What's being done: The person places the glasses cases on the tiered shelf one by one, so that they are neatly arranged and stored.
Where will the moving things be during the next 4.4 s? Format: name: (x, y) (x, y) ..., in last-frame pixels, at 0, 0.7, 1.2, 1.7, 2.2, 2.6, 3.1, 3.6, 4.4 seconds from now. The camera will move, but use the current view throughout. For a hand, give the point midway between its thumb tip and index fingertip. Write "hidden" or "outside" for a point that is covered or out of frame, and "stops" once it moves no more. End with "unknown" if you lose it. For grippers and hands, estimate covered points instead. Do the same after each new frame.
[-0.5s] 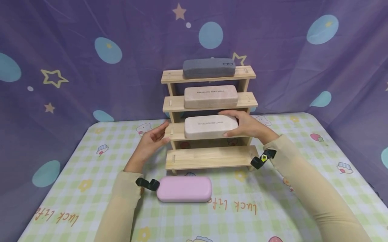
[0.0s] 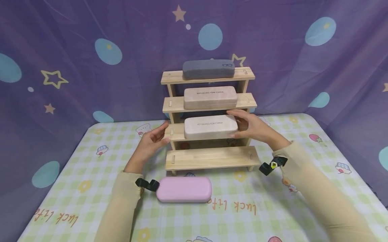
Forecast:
pink glasses case: (184, 190) (184, 190) (184, 190) (184, 189) (184, 189) (184, 189) (184, 189) (184, 190) (194, 193)
right hand: (224, 124) (219, 160) (201, 183) (190, 184) (186, 187) (187, 189) (187, 190) (187, 190) (198, 191)

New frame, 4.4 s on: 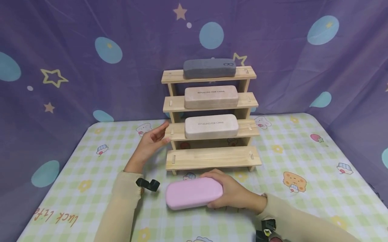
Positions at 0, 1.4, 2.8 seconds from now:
pink glasses case: (195, 194) (213, 160) (214, 156)
right hand: (199, 191) (216, 159) (218, 155)

